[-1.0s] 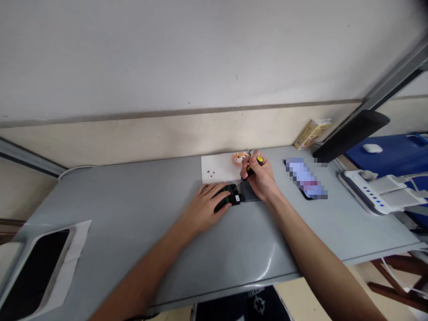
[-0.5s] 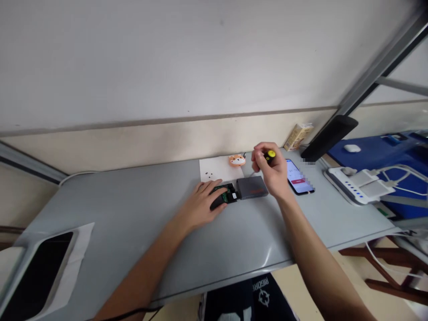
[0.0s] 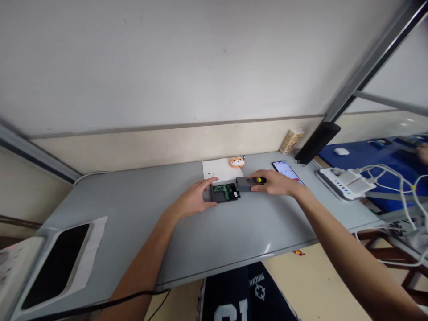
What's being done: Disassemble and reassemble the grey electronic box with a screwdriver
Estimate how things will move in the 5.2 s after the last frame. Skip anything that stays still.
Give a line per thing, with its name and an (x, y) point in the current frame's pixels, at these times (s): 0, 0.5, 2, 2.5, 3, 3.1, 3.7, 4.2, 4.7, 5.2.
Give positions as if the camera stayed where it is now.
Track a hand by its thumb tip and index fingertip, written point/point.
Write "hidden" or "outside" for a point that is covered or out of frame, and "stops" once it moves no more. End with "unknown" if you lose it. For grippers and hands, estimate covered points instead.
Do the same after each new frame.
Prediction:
black and yellow screwdriver: (258, 180) (238, 192) (242, 169) (239, 173) (231, 168) stops
grey metal box cover: (248, 184) (227, 193) (224, 181) stops
left hand: (217, 204)/(218, 180) (221, 207)/(220, 180) (209, 178)/(214, 184) (213, 190)/(216, 185) (205, 182)/(211, 179) (203, 180)/(209, 175) (205, 181)/(209, 178) (208, 180)/(210, 179) stops
right hand: (252, 189)/(245, 180) (235, 206)/(227, 190) (249, 155)/(243, 165) (245, 157)/(239, 169) (237, 161)/(232, 167) (236, 162)/(231, 169) (238, 160)/(233, 169) stops

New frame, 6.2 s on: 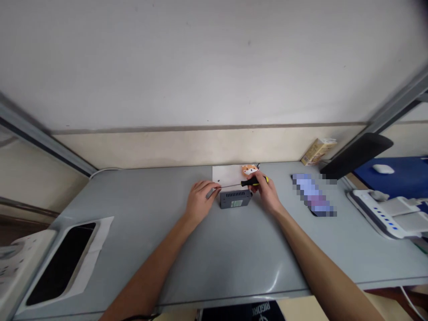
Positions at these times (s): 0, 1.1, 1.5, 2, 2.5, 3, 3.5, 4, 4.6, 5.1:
black and yellow screwdriver: (247, 182) (282, 180) (278, 182) (274, 179) (275, 177) (265, 174) (274, 167) (242, 175) (246, 174) (250, 174)
grey metal box cover: (235, 193) (239, 194) (239, 193) (239, 194) (240, 193) (240, 193) (241, 193) (237, 193) (236, 200) (237, 206)
small black screw: (219, 180) (219, 180) (219, 180) (219, 180) (219, 180) (219, 180) (219, 180) (219, 180) (223, 179) (228, 180)
left hand: (219, 189)/(221, 189) (233, 202)/(237, 196) (233, 200)/(239, 199) (236, 201)/(246, 197) (236, 201)/(247, 197) (237, 202)/(247, 197) (235, 204)/(248, 197) (223, 203)/(228, 201) (224, 195)/(224, 194) (233, 228)/(238, 200)
right hand: (256, 171)/(248, 180) (297, 161)/(287, 174) (290, 164)/(280, 177) (281, 168)/(278, 172) (269, 170)/(268, 173) (256, 166)/(260, 172) (285, 154)/(274, 165) (245, 170)/(242, 175) (251, 167)/(246, 172) (255, 165)/(251, 175)

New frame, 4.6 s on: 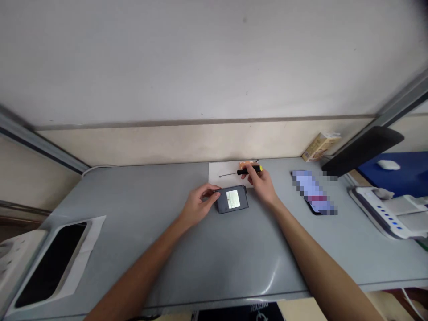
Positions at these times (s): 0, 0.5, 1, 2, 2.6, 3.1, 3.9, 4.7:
black and yellow screwdriver: (243, 171) (248, 171) (259, 169) (250, 178) stops
small black screw: (220, 177) (225, 177) (230, 182) hidden hidden hidden hidden hidden
left hand: (219, 194)/(220, 192) (229, 227)/(234, 199) (222, 200)/(224, 205) (220, 206)/(220, 195) (220, 206)/(219, 195) (219, 205)/(222, 198) stops
right hand: (248, 164)/(243, 169) (252, 162)/(248, 172) (265, 160)/(259, 167) (255, 171)/(251, 174) (254, 173)/(251, 176) (255, 172)/(252, 176) (248, 170)/(247, 176) (249, 168)/(248, 174)

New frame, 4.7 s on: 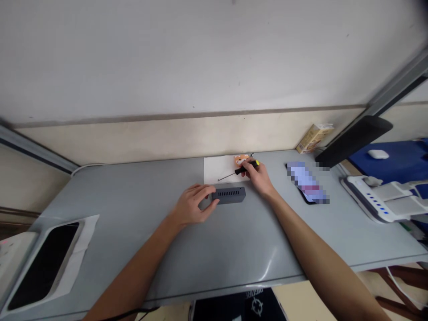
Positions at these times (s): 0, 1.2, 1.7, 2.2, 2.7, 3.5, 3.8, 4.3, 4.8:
black and yellow screwdriver: (241, 170) (247, 170) (247, 171) (268, 167) (264, 169) (257, 166) (241, 171) (241, 172) (232, 178)
small black screw: (218, 180) (219, 192) (218, 192) hidden hidden hidden hidden hidden hidden
left hand: (215, 200)/(216, 194) (217, 194)/(219, 194) (217, 195)/(219, 193) (221, 199)/(224, 190) (221, 198)/(225, 191) (222, 199)/(224, 192) (221, 199)/(218, 186) (220, 199)/(215, 190) (221, 199)/(215, 192)
right hand: (243, 162)/(242, 167) (250, 158)/(247, 166) (250, 159)/(248, 168) (272, 151)/(269, 162) (265, 155)/(263, 161) (268, 148)/(262, 158) (253, 156)/(249, 161) (249, 159)/(250, 161) (235, 172)/(235, 172)

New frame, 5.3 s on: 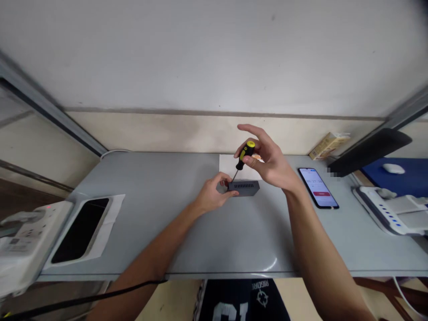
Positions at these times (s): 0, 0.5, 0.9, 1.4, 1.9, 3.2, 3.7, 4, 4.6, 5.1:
black and yellow screwdriver: (243, 157) (254, 161) (281, 162) (288, 188) (273, 196) (280, 197) stops
left hand: (237, 192)/(230, 183) (237, 192)/(232, 187) (235, 192)/(233, 186) (233, 182)/(231, 185) (233, 182)/(232, 184) (230, 185)/(235, 184) (233, 192)/(236, 186) (234, 193)/(236, 185) (243, 200)/(249, 192) (241, 200)/(252, 194)
right hand: (241, 158)/(237, 139) (252, 148)/(256, 156) (305, 147)/(288, 158) (310, 167)/(295, 181) (277, 185)/(275, 196) (294, 185)/(283, 194) (294, 192)/(283, 198) stops

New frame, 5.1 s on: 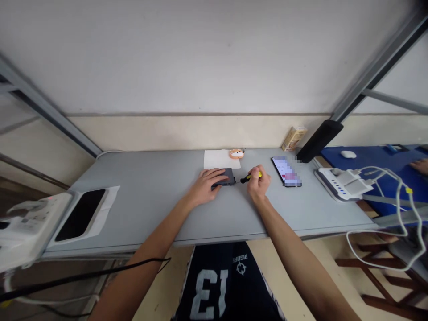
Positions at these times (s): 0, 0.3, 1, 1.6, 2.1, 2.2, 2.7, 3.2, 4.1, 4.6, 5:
black and yellow screwdriver: (247, 178) (247, 178) (239, 178) (240, 181) (245, 178) (248, 177) (249, 177) (256, 171) (252, 198) stops
left hand: (220, 184)/(229, 178) (216, 185)/(228, 178) (205, 181)/(218, 172) (215, 181)/(222, 178) (225, 188)/(229, 184) (227, 190)/(230, 184) (230, 190)/(232, 187) (215, 162)/(215, 163) (227, 176)/(232, 173) (229, 179)/(233, 174) (231, 182)/(232, 174)
right hand: (255, 168)/(250, 177) (255, 168)/(250, 176) (243, 172)/(239, 179) (247, 171)/(243, 179) (256, 167)/(250, 176) (261, 165)/(252, 174) (258, 164)/(253, 173) (270, 162)/(260, 168) (253, 198)/(247, 196) (251, 200)/(245, 198) (250, 200)/(245, 198)

